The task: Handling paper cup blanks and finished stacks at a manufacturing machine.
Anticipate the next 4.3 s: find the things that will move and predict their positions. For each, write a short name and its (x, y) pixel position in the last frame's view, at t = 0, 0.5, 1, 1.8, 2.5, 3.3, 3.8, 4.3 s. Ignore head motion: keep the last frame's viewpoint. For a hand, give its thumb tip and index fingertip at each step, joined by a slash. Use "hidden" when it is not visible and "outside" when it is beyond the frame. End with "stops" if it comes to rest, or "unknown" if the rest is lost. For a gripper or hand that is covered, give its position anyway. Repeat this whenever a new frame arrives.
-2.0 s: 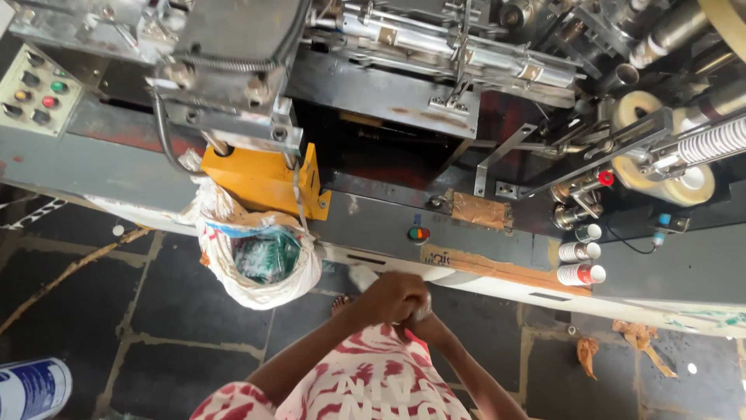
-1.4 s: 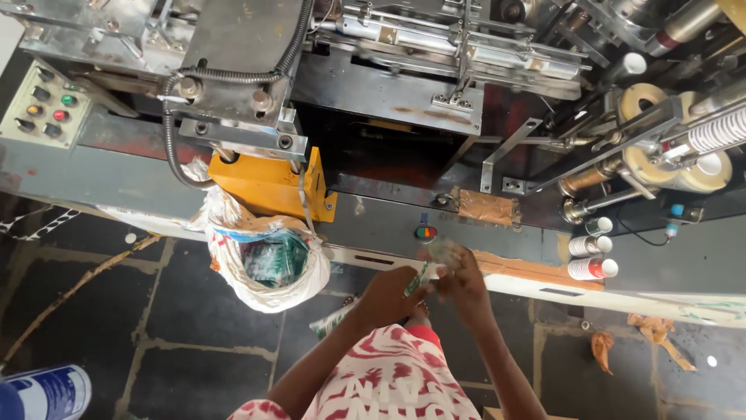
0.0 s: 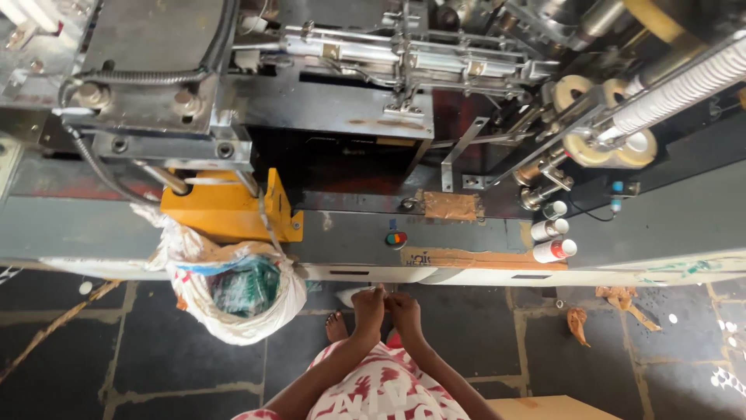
first plastic-wrapped stack of paper cups: (351, 296) (412, 298) (487, 339) hidden hidden hidden hidden hidden
clear plastic sleeve with green print: hidden hidden hidden hidden (241, 282) (236, 287) (234, 285) (225, 285)
left hand: (382, 287)/(386, 302) (409, 303)/(412, 301) (500, 311)/(494, 308) (258, 310)/(251, 306) (245, 298)/(239, 306) (246, 305)/(245, 292) (248, 300)/(250, 298) (242, 306)/(243, 305)
right hand: (389, 298)/(386, 300) (417, 301)/(415, 291) (488, 328)/(491, 318) (471, 366)/(465, 369) (349, 308)/(348, 306) (261, 311)/(257, 312) (296, 298)/(297, 300) (261, 311)/(258, 293)

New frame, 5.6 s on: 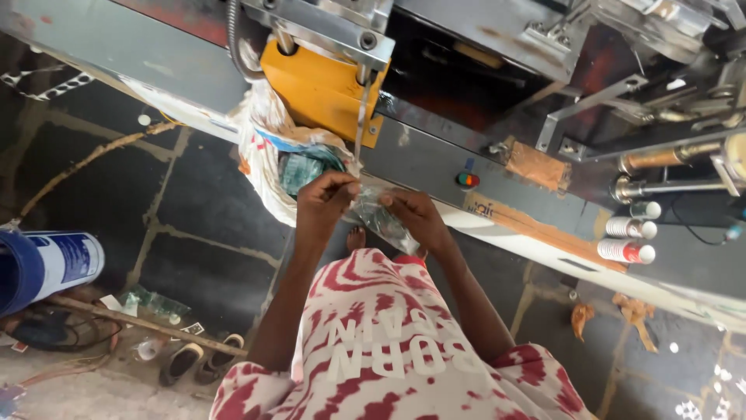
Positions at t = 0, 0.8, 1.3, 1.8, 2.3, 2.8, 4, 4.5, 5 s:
clear plastic sleeve with green print: (380, 218) (459, 249) (512, 311) (543, 241) (542, 231) (493, 240) (468, 200) (436, 211) (546, 229)
long stack of white paper cups: hidden hidden hidden outside hidden hidden (489, 224) (482, 227) (499, 234)
left hand: (355, 191)/(356, 185) (475, 213)/(469, 214) (470, 320)/(472, 317) (517, 263)/(531, 264) (533, 271)/(537, 265) (471, 248)/(478, 241) (472, 232)/(469, 198) (477, 231)/(485, 199) (519, 244)/(521, 187)
right hand: (384, 204)/(380, 209) (481, 241)/(487, 234) (523, 348)/(522, 343) outside outside outside (513, 238)/(564, 195) (522, 244)/(548, 218) (513, 229)/(513, 225)

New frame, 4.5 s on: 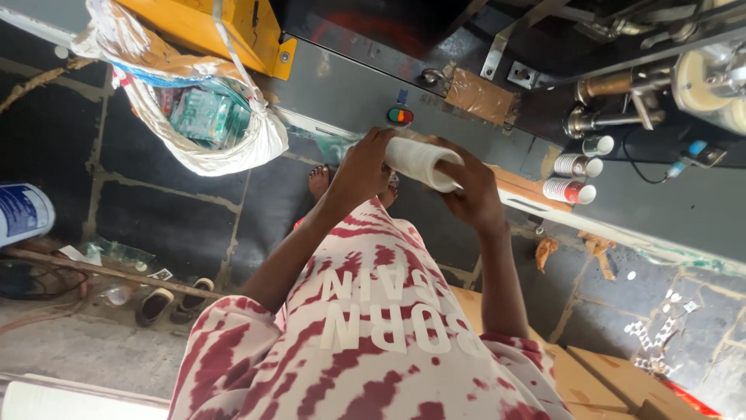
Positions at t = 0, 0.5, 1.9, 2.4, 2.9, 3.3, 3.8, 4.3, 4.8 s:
clear plastic sleeve with green print: (340, 147) (450, 166) (369, 116) (375, 125) (407, 172) (404, 167) (480, 244) (448, 220) (419, 184)
long stack of white paper cups: (422, 162) (445, 171) (377, 124) (392, 141) (333, 166) (397, 178) (486, 253) (449, 224) (418, 190)
left hand: (389, 168)/(395, 132) (415, 183)/(418, 116) (327, 39)/(341, 59) (331, 69)/(348, 85) (413, 187)/(411, 167) (404, 153)/(398, 145) (423, 176)/(444, 177) (427, 178)/(445, 167) (421, 176)/(434, 150)
right hand: (426, 183)/(447, 153) (418, 166)/(421, 161) (417, 196)/(427, 148) (456, 224)/(474, 172) (451, 192)/(444, 179) (439, 163)/(445, 143) (462, 167)/(457, 169) (456, 185)/(453, 174) (458, 162)/(453, 158)

